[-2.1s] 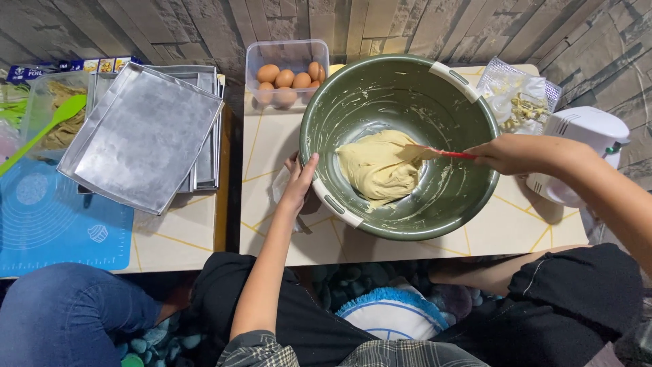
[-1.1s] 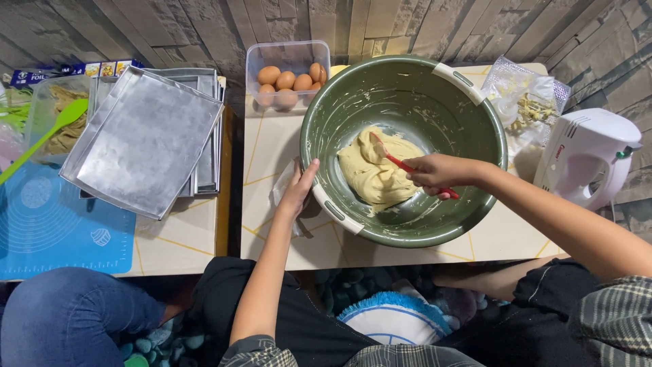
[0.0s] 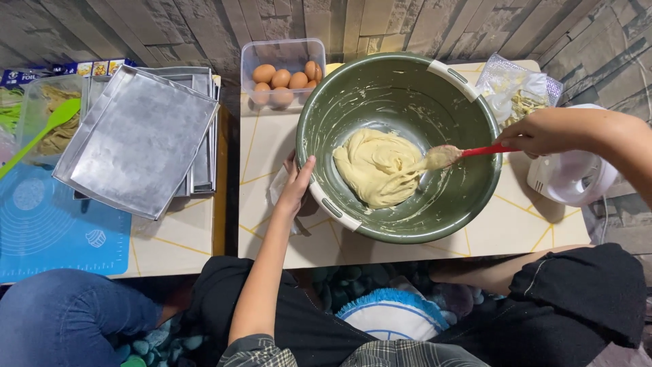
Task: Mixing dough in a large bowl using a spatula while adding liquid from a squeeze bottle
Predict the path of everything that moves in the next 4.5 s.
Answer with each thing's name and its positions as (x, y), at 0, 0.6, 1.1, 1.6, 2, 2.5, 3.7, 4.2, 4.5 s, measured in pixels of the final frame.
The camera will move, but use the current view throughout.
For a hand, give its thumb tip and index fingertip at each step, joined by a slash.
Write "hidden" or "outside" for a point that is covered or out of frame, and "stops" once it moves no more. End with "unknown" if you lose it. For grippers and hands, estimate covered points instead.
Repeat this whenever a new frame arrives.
red-handled spatula: (477, 151) (468, 162) (441, 137) (400, 110) (370, 139) (412, 170) (451, 143) (394, 161) (385, 171)
right hand: (511, 142)/(504, 147) (483, 168)/(477, 158) (446, 142)/(451, 139) (409, 116)/(413, 108) (392, 142)/(387, 143) (441, 179)/(434, 174) (494, 160)/(502, 160) (428, 177)/(415, 164) (418, 190)/(401, 174)

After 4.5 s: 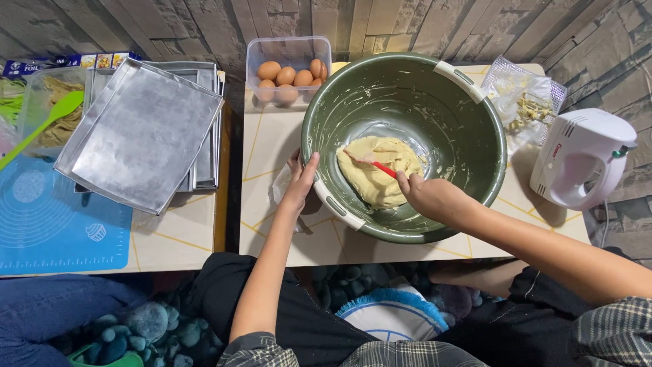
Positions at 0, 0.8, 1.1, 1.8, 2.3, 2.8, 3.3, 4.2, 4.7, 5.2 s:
red-handled spatula: (389, 171) (486, 175) (483, 181) (458, 163) (430, 148) (426, 144) (403, 168) (436, 153) (437, 205) (441, 215)
left hand: (319, 153)/(305, 144) (316, 155)/(306, 144) (315, 155)/(307, 145) (322, 147)/(303, 146) (320, 149)/(300, 149) (322, 151)/(300, 151) (319, 151)/(298, 152) (317, 155)/(300, 148) (287, 149)/(297, 147) (292, 205)/(273, 168)
right hand: (421, 190)/(405, 175) (524, 186)/(527, 186) (502, 186)/(508, 185) (464, 173)/(466, 163) (438, 159)/(443, 151) (435, 150)/(443, 147) (441, 186)/(418, 172) (492, 160)/(457, 145) (499, 229)/(454, 207) (462, 241)/(448, 211)

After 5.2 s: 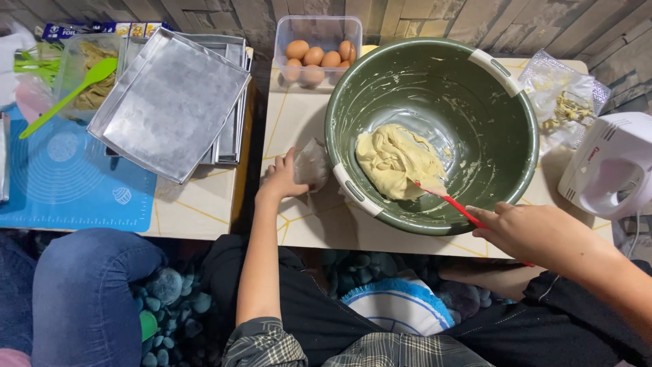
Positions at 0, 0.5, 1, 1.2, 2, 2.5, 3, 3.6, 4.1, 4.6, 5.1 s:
red-handled spatula: (461, 209) (460, 210) (462, 211) (463, 211) (474, 213) stops
small plastic bag of white powder: (312, 167) (313, 165) (300, 165) (290, 160) (394, 126) (411, 146) (399, 145) (387, 143) stops
left hand: (309, 187)/(293, 149) (305, 186)/(298, 164) (293, 173)/(292, 162) (287, 166)/(285, 158) (360, 129)/(372, 116) (369, 156)/(383, 139) (361, 155)/(371, 141) stops
right hand: (479, 237)/(468, 206) (460, 224)/(444, 196) (477, 228)/(452, 199) (486, 225)/(457, 201) (511, 215)/(492, 194) (455, 155)/(445, 139) (422, 139)/(422, 134) (398, 146)/(398, 138) stops

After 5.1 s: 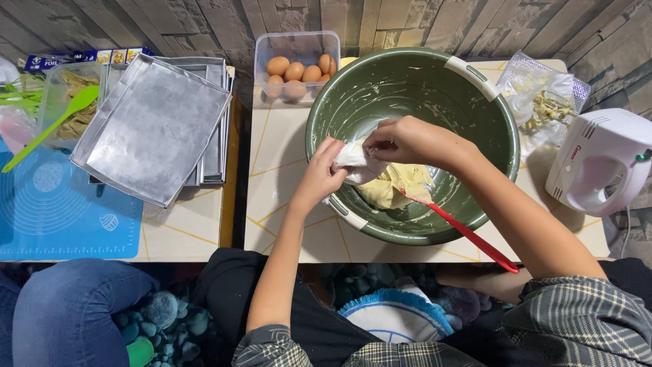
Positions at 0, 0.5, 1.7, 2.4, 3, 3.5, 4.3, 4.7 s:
small plastic bag of white powder: (358, 161) (356, 163) (269, 133) (291, 168) (280, 176) stops
left hand: (344, 169)/(347, 157) (344, 169)/(347, 156) (257, 145)/(249, 141) (281, 179)/(279, 169) (292, 154)/(279, 136) (338, 162)/(329, 140) stops
right hand: (372, 157)/(371, 150) (366, 160)/(369, 153) (421, 107)/(416, 100) (403, 113)/(403, 109) (403, 126)/(404, 118) (435, 134)/(439, 126) (405, 103)/(406, 103) (381, 95)/(379, 96)

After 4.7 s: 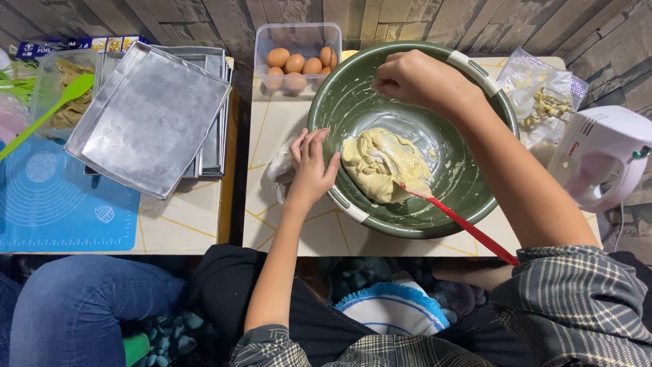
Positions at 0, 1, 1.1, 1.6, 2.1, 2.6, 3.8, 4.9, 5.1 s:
red-handled spatula: (457, 218) (457, 218) (457, 218) (457, 218) (457, 218) (457, 218) (457, 218) (431, 153) (434, 138)
right hand: (384, 89)/(382, 90) (407, 143)/(409, 141) (409, 141)/(410, 138) (416, 147)/(416, 143) (407, 154)/(407, 152) (403, 160)/(415, 159) (421, 184)/(426, 179) (445, 152)/(449, 154) (445, 136)/(448, 138)

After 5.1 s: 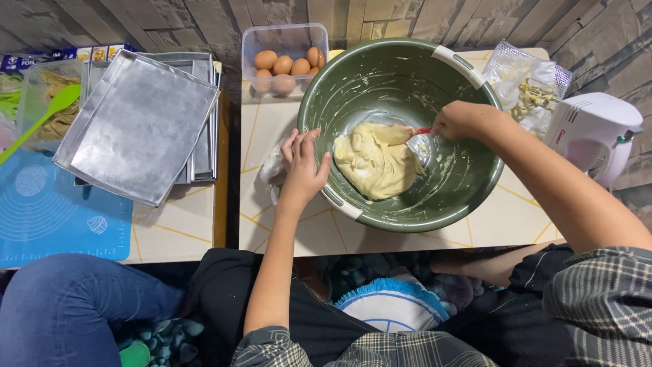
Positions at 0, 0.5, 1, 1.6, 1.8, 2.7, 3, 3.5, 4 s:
red-handled spatula: (423, 131) (434, 125) (442, 159) (408, 146) (421, 132) (390, 173) (442, 151) (406, 116) (366, 121)
large green mixing bowl with dough: (401, 136) (401, 137) (410, 143) (416, 150) (416, 149) (417, 151) (407, 152) stops
left hand: (327, 155)/(320, 136) (327, 156)/(319, 137) (333, 158)/(326, 136) (325, 163)/(331, 140) (327, 164)/(332, 140) (327, 152)/(316, 124) (317, 148)/(305, 118) (311, 151)/(303, 141) (310, 156)/(314, 150)
right hand: (434, 129)/(437, 132) (463, 128)/(466, 125) (481, 160)/(467, 155) (421, 148)/(419, 147) (432, 135)/(432, 134) (419, 180)/(403, 172) (477, 152)/(452, 147) (415, 116)/(415, 115) (374, 120)/(377, 124)

